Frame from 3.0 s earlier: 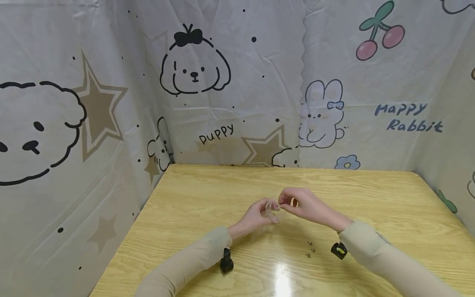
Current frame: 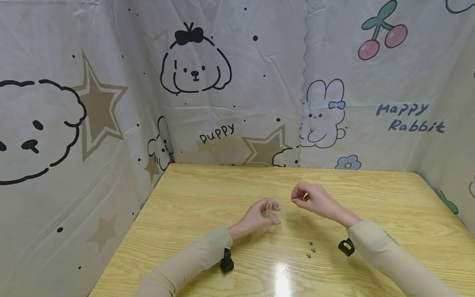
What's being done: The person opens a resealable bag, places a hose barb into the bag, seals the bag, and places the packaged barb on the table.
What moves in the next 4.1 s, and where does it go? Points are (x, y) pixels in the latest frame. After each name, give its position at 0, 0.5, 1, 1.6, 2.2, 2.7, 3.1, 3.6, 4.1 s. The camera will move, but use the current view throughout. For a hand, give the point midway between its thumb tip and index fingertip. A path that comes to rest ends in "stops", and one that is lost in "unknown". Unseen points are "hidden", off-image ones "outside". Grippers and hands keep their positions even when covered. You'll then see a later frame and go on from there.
small metal hose barb: (291, 200) (279, 205) hidden hidden hidden hidden hidden hidden hidden
small metal hose barb: (312, 243) (312, 243) (312, 243) (312, 243) (310, 242) (309, 230) (301, 209) (282, 203) hidden
right hand: (290, 199) (279, 202) (292, 206) (310, 234) (308, 240) (307, 228) (299, 208) (283, 201) (290, 205)

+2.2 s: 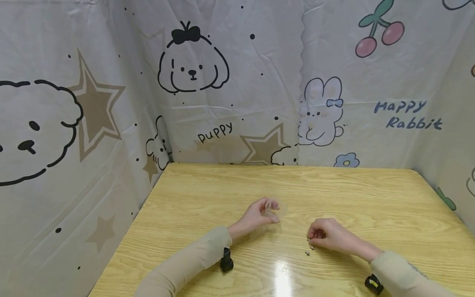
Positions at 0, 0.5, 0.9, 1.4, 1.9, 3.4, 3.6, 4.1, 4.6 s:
small metal hose barb: (309, 240) (308, 228) (299, 207) (281, 201) hidden hidden hidden hidden hidden
small metal hose barb: (312, 248) (312, 248) (312, 248) (312, 248) (312, 248) (312, 248) (312, 248) (305, 226) (286, 205)
right hand: (306, 238) (306, 226) (297, 207) (281, 200) (288, 203) (309, 245) (309, 244) (303, 224) (285, 203)

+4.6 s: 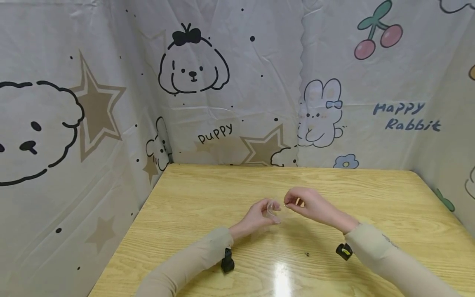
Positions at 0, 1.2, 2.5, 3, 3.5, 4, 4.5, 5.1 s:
small metal hose barb: (307, 254) (307, 254) (305, 245) (298, 216) (283, 206) (282, 205) hidden hidden
right hand: (285, 204) (306, 235) (304, 242) (297, 215) (282, 204) (281, 203) (286, 204) (288, 201)

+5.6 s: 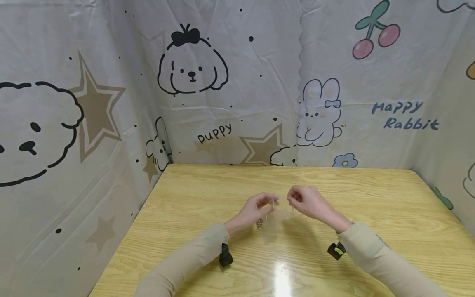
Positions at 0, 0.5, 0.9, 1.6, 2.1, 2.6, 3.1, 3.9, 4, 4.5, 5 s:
clear resealable plastic bag: (274, 217) (274, 218) (276, 217) (278, 210) (277, 208) stops
left hand: (275, 202) (272, 196) (271, 192) (268, 192) (266, 190) (264, 188) (265, 186) (269, 187) (269, 187) (274, 187) (276, 187)
right hand: (287, 199) (289, 201) (281, 201) (290, 195) (291, 190) (293, 188) (294, 188) (288, 189) (288, 189) (283, 189) (279, 189)

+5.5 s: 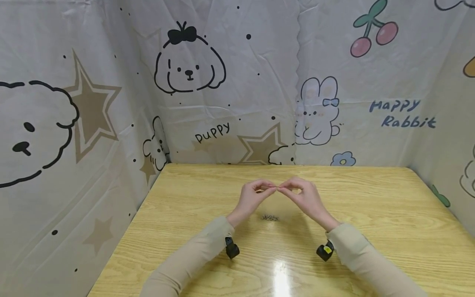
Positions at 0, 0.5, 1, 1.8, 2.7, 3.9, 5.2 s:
clear resealable plastic bag: (275, 205) (275, 205) (275, 206) (275, 205) (276, 203) (271, 215) (277, 212)
left hand: (274, 186) (272, 187) (266, 189) (263, 187) (262, 186) (253, 194) (262, 190)
right hand: (277, 188) (281, 189) (288, 192) (292, 191) (287, 204) (287, 229) (293, 228)

